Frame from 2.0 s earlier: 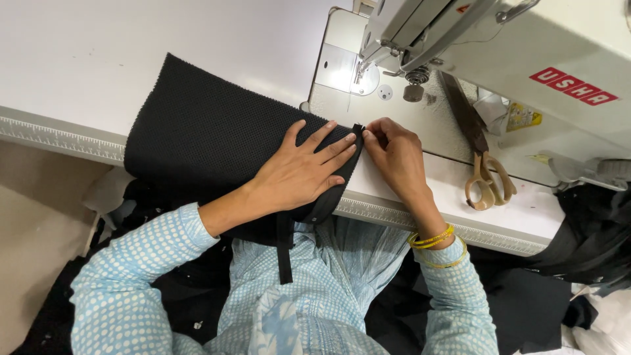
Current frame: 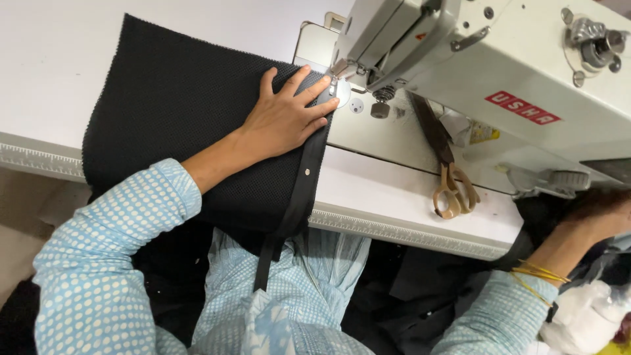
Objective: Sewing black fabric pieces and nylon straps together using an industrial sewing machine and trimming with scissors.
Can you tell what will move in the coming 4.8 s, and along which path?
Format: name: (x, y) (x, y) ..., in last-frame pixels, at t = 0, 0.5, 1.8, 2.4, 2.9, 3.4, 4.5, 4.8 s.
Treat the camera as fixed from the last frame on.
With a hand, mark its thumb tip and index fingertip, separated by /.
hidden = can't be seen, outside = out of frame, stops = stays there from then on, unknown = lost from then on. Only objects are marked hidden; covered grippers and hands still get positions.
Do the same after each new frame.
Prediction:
black mesh fabric panel: (205, 138) (223, 158) (228, 164) (227, 162) (228, 151) (228, 126) (220, 100) (222, 99)
plain black nylon strip: (304, 182) (309, 194) (318, 211) (318, 202) (322, 188) (321, 159) (316, 128) (317, 125)
left hand: (325, 124)/(336, 102) (282, 237)/(280, 232) (309, 170)/(307, 167) (307, 192)/(310, 172) (310, 186)/(313, 162) (313, 142)/(319, 117) (321, 89)/(326, 64) (321, 87)/(323, 65)
right hand: outside (367, 227)/(369, 229) (316, 233)/(312, 230) (312, 231)/(305, 225) (318, 218)/(308, 212) (325, 175)/(316, 170) (440, 70)/(446, 63) (459, 67)/(464, 55)

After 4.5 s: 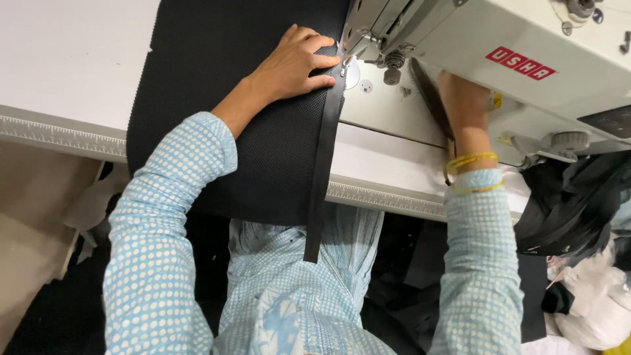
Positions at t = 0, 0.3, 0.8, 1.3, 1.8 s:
black mesh fabric panel: (240, 97) (242, 95) (258, 101) stops
plain black nylon strip: (330, 118) (331, 115) (367, 133) stops
black strap with buckle: hidden hidden (448, 152) (424, 208) (365, 235)
left hand: (333, 86)/(336, 62) (332, 83)/(334, 63) (395, 152)/(404, 129) (410, 221)/(435, 214) (358, 228)/(370, 233)
right hand: (446, 64)/(452, 58) (465, 61)/(468, 49) (481, 167)/(489, 160) (511, 172)/(500, 169) (416, 195)/(394, 148)

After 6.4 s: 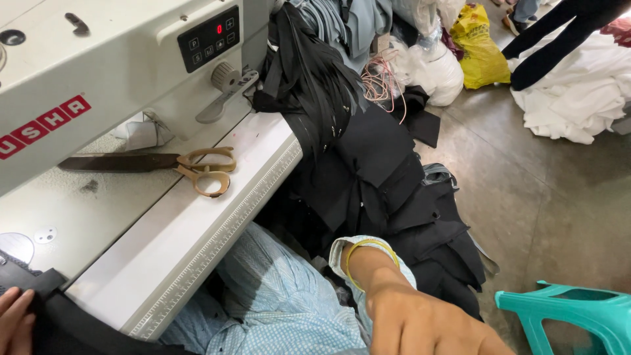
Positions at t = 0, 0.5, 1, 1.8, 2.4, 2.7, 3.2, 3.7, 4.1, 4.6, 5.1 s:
plain black nylon strip: (84, 321) (84, 321) (84, 321) (71, 317) (81, 309) (82, 310) (78, 283) (91, 242) (62, 276) (63, 290) (67, 287)
black strap with buckle: (45, 283) (42, 284) (46, 280) (43, 277) (52, 271) (52, 273) (47, 274) (57, 276) (57, 274) (56, 272) (61, 269)
left hand: (30, 313)/(28, 302) (23, 317)/(23, 300) (27, 315)/(29, 300) (24, 312)/(29, 299) (32, 306)/(35, 293) (30, 310)/(33, 295) (26, 311)/(29, 296) (30, 311)/(40, 292) (11, 317)/(29, 300) (21, 312)/(27, 302) (26, 314)/(31, 302)
right hand: outside (557, 122)/(582, 50) (307, 225)/(299, 213) (162, 342)/outside (162, 342)/(145, 351) (167, 337)/(152, 347) (153, 291)/(137, 285) (173, 226)/(167, 224) (161, 294)/(149, 290) (162, 329)/(146, 328) (163, 335)/(150, 329)

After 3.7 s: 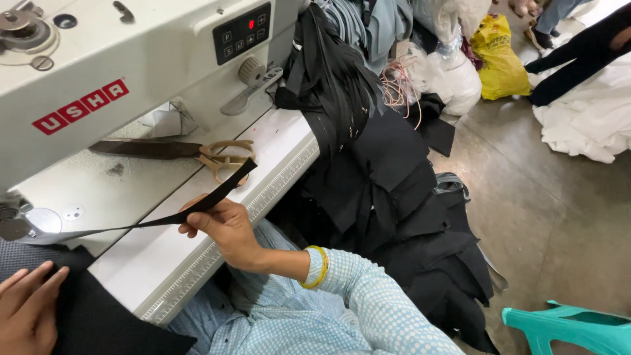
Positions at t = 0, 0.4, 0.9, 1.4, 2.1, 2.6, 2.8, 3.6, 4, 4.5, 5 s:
black mesh fabric panel: (74, 311) (66, 310) (63, 309) (67, 308) outside outside outside outside outside outside outside
plain black nylon strip: (108, 229) (80, 261) (80, 274) (84, 271) (111, 212) (116, 180) (116, 188) (113, 232) (116, 233) (112, 230) (109, 230)
black strap with buckle: (75, 259) (74, 257) (74, 254) (78, 252) outside outside outside outside outside outside outside
left hand: (49, 292)/(59, 275) (30, 296)/(48, 281) (39, 292)/(46, 283) (44, 294)/(49, 282) (56, 267)/(62, 238) (56, 255)/(49, 236) (49, 252)/(46, 231) (43, 252)/(48, 230) (49, 252)/(59, 229) (118, 289)/(90, 269) (130, 296)/(109, 274)
right hand: (191, 221)/(185, 218) (176, 289)/(166, 284) (175, 323)/(159, 321) (176, 329)/(164, 322) (173, 248)/(163, 248) (166, 175)/(159, 166) (149, 189)/(142, 180) (181, 309)/(161, 312) (180, 309)/(159, 314) (184, 304)/(166, 309) (184, 300)/(167, 310)

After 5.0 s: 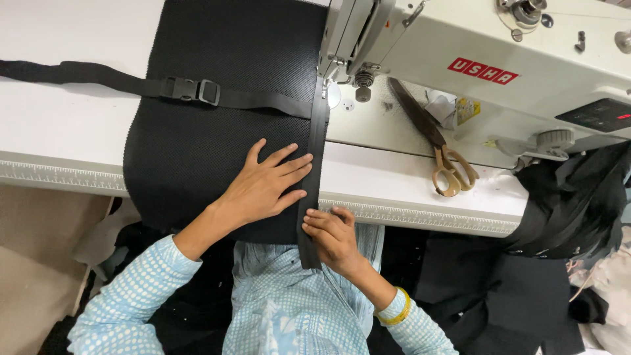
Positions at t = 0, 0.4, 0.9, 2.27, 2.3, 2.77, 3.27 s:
black mesh fabric panel: (229, 120) (227, 105) (267, 98) (273, 124) (273, 124) (274, 125) (272, 119)
plain black nylon strip: (317, 136) (317, 123) (311, 133) (301, 140) stops
left hand: (302, 194)/(306, 168) (301, 174)/(306, 149) (306, 151)/(315, 124) (287, 140)/(291, 119) (287, 140)/(291, 119) (291, 144)/(299, 116) (290, 136)/(296, 112)
right hand: (315, 232)/(305, 227) (313, 216)/(305, 207) (312, 204)/(311, 194) (303, 210)/(306, 196) (303, 210)/(306, 196) (406, 267)/(439, 236) outside

